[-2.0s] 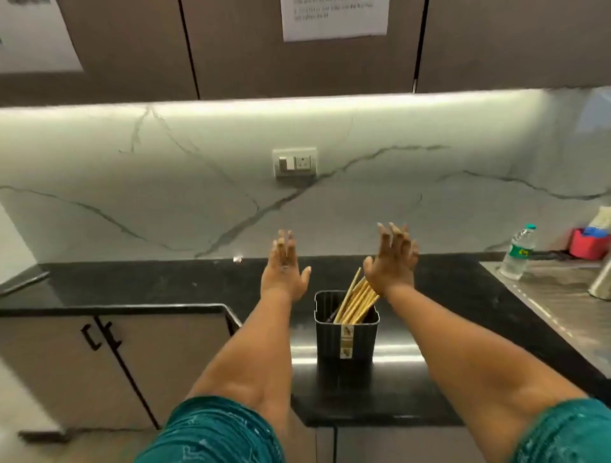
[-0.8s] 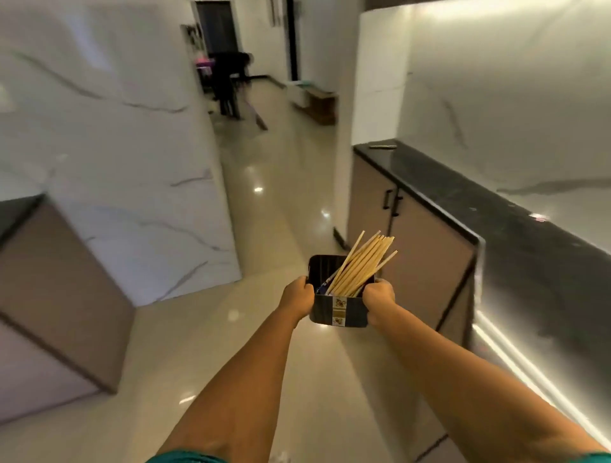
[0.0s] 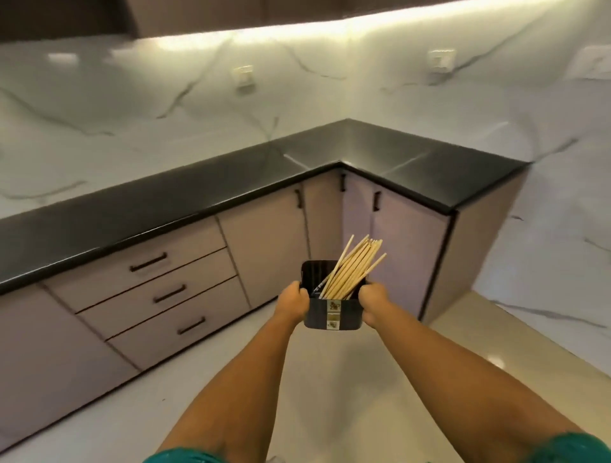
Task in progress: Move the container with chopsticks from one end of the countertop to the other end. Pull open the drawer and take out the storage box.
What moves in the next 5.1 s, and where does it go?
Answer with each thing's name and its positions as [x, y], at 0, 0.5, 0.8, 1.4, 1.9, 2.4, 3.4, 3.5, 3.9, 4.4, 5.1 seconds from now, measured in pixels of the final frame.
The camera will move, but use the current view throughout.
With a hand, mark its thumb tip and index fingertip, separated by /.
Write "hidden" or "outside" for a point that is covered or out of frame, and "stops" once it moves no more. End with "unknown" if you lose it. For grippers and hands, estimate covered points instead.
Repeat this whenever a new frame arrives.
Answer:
black plastic container: [332, 300] [201, 260] [147, 243] [114, 208] [119, 208] stops
kitchen drawer with black handle: [145, 263] [145, 263] [145, 263] [145, 263] [145, 263] [145, 263] [163, 281] [165, 284] [172, 302] [180, 316] [187, 307]
left hand: [301, 288]/[306, 292] [166, 259]/[171, 261] [113, 242]/[120, 243] [79, 205]/[90, 204] [84, 205]/[94, 207] [140, 270]/[138, 261] [143, 299]/[144, 283] [143, 313]/[144, 291] [149, 365]/[150, 333] [166, 379]/[154, 357] [102, 270]/[108, 281]
right hand: [361, 283]/[347, 286] [213, 243]/[211, 246] [161, 225]/[156, 230] [129, 181]/[125, 192] [132, 181]/[133, 192] [146, 255]/[151, 257] [162, 292]/[161, 279] [167, 303]/[164, 287] [182, 347]/[173, 325] [167, 371]/[176, 344] [136, 256]/[143, 277]

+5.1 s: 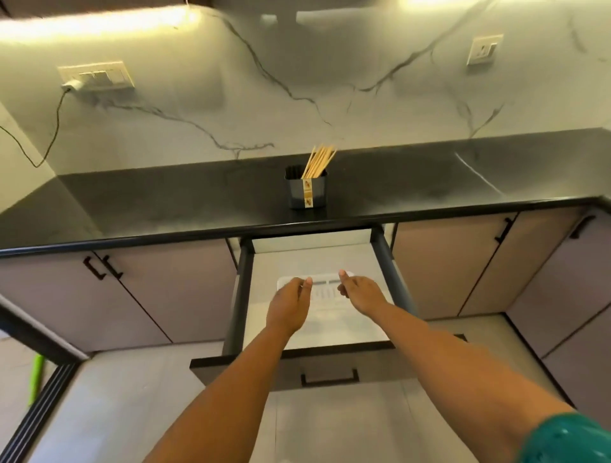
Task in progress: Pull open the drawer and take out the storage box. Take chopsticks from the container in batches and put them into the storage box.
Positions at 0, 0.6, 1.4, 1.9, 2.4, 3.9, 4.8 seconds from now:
bunch of wooden chopsticks with blue patterned ends: hidden hidden [324, 167] [324, 131] [310, 179] [318, 297] [317, 305]
left hand: [309, 277]/[308, 288] [296, 165]/[298, 175] [313, 163]/[312, 167] [329, 148]/[315, 131] [311, 175]/[316, 174] [306, 293]/[299, 288] [310, 304]/[299, 297]
right hand: [340, 268]/[337, 292] [317, 176]/[320, 185] [325, 158]/[329, 162] [325, 118]/[324, 119] [315, 161]/[313, 163] [341, 288]/[332, 290] [329, 307]/[331, 295]

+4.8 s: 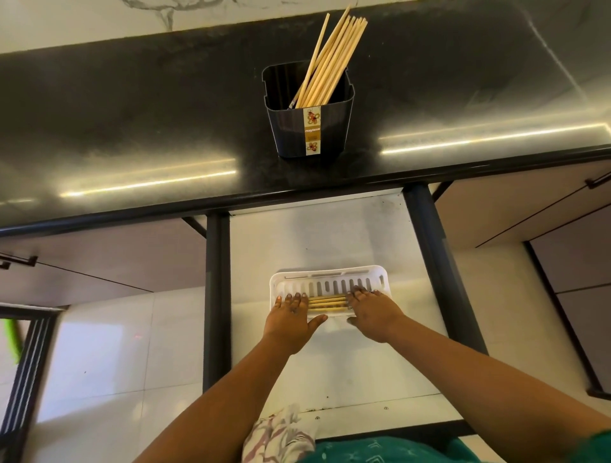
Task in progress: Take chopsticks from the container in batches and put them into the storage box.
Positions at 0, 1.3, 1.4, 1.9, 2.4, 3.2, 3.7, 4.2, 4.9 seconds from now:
bunch of wooden chopsticks with blue patterned ends: hidden hidden hidden [337, 73] [346, 49] [329, 81] [313, 260] [334, 291] [328, 289]
left hand: [321, 315]/[303, 293] [312, 100]/[301, 67] [316, 79]/[303, 48] [312, 74]/[303, 47] [325, 52]/[304, 10] [321, 60]/[326, 51] [307, 252]/[308, 249] [315, 304]/[307, 278] [318, 310]/[301, 283]
right hand: [348, 315]/[348, 289] [337, 79]/[345, 102] [338, 64]/[350, 74] [339, 44]/[347, 47] outside [353, 7]/outside [359, 266]/[354, 262] [367, 287]/[363, 280] [353, 290]/[348, 280]

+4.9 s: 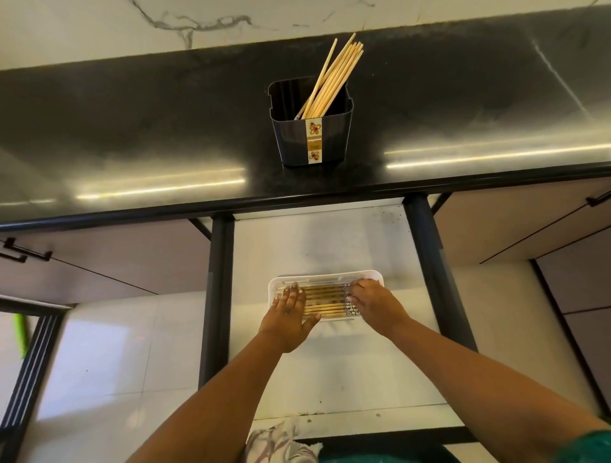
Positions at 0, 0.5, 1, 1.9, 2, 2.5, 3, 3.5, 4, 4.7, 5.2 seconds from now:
bunch of wooden chopsticks with blue patterned ends: hidden hidden hidden hidden hidden hidden hidden [355, 78] [343, 86] outside [320, 162]
left hand: [315, 313]/[300, 287] [321, 321]/[300, 288] [315, 323]/[297, 288] [326, 282]/[303, 250] [329, 246]/[305, 212] [313, 85]/[283, 35] [312, 94]/[298, 57] [308, 93]/[291, 66] [333, 107]/[302, 111] [378, 35]/outside [325, 150]/[329, 140]
right hand: [350, 296]/[346, 286] [334, 326]/[346, 285] [340, 320]/[343, 284] [329, 279]/[335, 245] [325, 245]/[333, 211] [318, 92]/[327, 66] [341, 66]/[345, 71] [365, 44]/[366, 42] [362, 37]/[351, 57] outside [431, 126]/[422, 123]

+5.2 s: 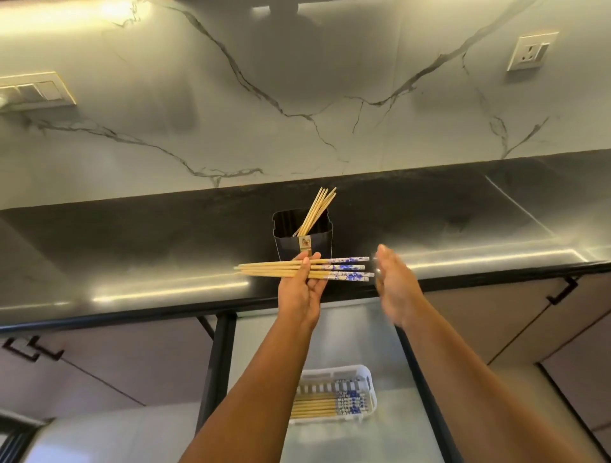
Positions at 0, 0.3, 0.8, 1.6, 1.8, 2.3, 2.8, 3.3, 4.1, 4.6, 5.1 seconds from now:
bunch of wooden chopsticks with blue patterned ends: [305, 270] [308, 315] [295, 336] [313, 389] [316, 388] [314, 388] [314, 391] [314, 392] hidden hidden hidden
left hand: [307, 262]/[311, 254] [323, 309]/[328, 303] [320, 325]/[328, 321] [259, 366]/[252, 360] [315, 407]/[307, 372] [314, 410]/[295, 381] [311, 416]/[294, 386] [311, 421]/[294, 399] [312, 426]/[296, 394] [308, 407]/[293, 380] [304, 283]/[301, 283]
right hand: [378, 246]/[375, 243] [383, 287]/[364, 289] [340, 332]/[349, 298] [355, 394]/[347, 375] [347, 387]/[338, 371] [341, 382]/[338, 371] [314, 411]/[329, 379] [322, 410]/[335, 383] [330, 427]/[336, 393] [326, 401]/[331, 372] [307, 282]/[307, 282]

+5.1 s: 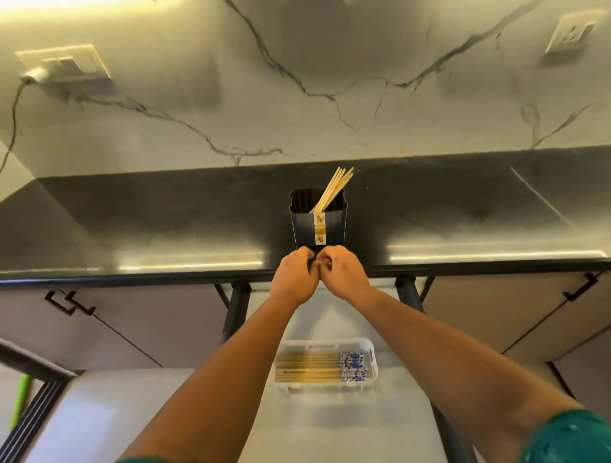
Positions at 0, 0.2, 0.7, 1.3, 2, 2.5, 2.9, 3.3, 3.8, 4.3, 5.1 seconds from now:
bunch of wooden chopsticks with blue patterned ends: hidden hidden [337, 191] [349, 153] [315, 244] [319, 348] [320, 359] [319, 358] [321, 359] hidden hidden
left hand: [316, 256]/[314, 256] [313, 213]/[311, 211] [320, 194]/[322, 188] [325, 179]/[316, 164] [335, 247]/[343, 245] [329, 340]/[342, 339] [250, 349]/[248, 350] [311, 381]/[299, 355] [310, 371]/[298, 351] [308, 378]/[299, 364] [309, 217]/[304, 201]
right hand: [319, 255]/[319, 256] [317, 213]/[317, 218] [346, 175]/[347, 183] [359, 115]/[361, 114] [333, 238]/[332, 219] [350, 355]/[346, 344] [360, 364]/[353, 354] [346, 362]/[338, 346] [334, 368]/[340, 354] [337, 367]/[342, 354] [320, 216]/[322, 215]

